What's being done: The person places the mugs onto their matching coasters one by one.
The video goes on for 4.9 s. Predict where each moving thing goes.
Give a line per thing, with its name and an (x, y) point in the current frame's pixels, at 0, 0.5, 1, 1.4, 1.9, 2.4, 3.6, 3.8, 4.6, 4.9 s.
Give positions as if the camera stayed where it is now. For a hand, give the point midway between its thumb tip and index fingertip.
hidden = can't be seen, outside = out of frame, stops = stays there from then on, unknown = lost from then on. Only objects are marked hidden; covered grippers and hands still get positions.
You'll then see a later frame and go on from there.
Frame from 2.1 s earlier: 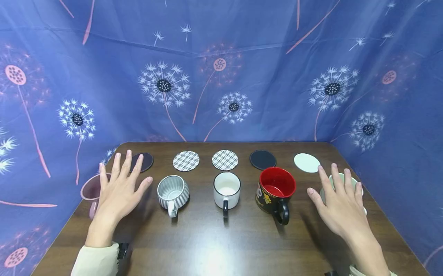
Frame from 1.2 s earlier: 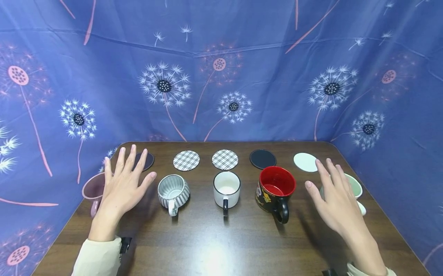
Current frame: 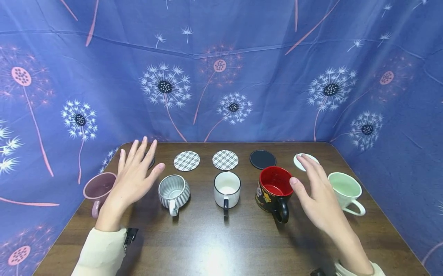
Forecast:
left hand: (162, 153) (162, 150) (176, 145) (202, 142) (187, 135) (177, 141) (180, 156) (180, 158) (180, 162) (180, 162)
right hand: (299, 168) (280, 168) (270, 172) (261, 180) (231, 192) (197, 207) (182, 214) (181, 214) stops

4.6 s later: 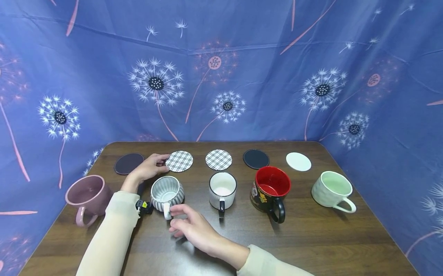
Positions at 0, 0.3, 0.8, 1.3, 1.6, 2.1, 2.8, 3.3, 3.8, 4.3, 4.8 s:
grey ribbed mug: (167, 194) (167, 194) (169, 194) (170, 195) (170, 195) (171, 195) (174, 185) (179, 165) (179, 157) (178, 154) (177, 153)
right hand: (172, 219) (173, 218) (169, 217) (173, 216) (171, 217) (172, 218) (176, 204) (179, 182) (178, 171) (175, 167) (174, 165)

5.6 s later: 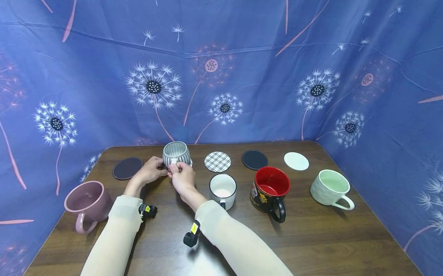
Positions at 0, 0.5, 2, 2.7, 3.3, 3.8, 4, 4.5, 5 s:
left hand: (172, 168) (171, 168) (171, 167) (171, 167) (171, 167) (171, 164) (170, 161) (164, 148) (184, 142)
right hand: (172, 167) (172, 166) (173, 170) (172, 170) (174, 172) (173, 169) (173, 167) (198, 154) (233, 156)

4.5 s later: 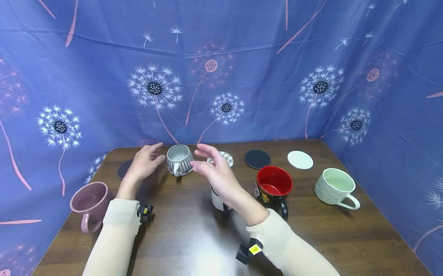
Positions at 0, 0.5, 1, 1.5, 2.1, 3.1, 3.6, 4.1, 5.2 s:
left hand: (166, 149) (185, 142) (201, 143) (214, 148) (219, 150) (218, 157) (217, 161) stops
right hand: (199, 154) (234, 156) (248, 161) (254, 165) (252, 171) (251, 179) (249, 183) (246, 189) (231, 213)

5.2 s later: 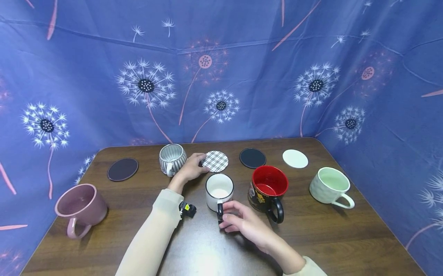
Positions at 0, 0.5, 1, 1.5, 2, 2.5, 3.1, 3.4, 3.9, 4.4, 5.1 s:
white mug with black handle: (219, 192) (219, 192) (219, 192) (221, 191) (222, 191) (222, 191) (221, 188) (223, 183) (224, 181) (225, 173) (227, 157)
right hand: (225, 214) (219, 217) (220, 217) (225, 216) (227, 216) (229, 215) (230, 210) (231, 205) (232, 201) (231, 192) (229, 173)

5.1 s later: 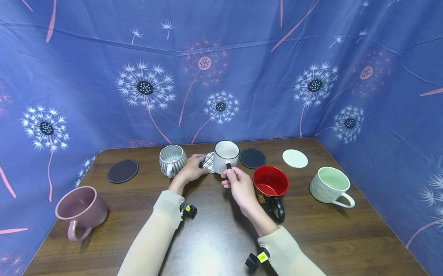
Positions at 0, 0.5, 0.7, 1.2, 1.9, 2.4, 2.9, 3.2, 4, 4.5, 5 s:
white mug with black handle: (226, 158) (223, 153) (222, 152) (220, 151) stops
right hand: (229, 174) (226, 166) (224, 165) (222, 163) (219, 166) (219, 165) (219, 164) (220, 163) (219, 164) stops

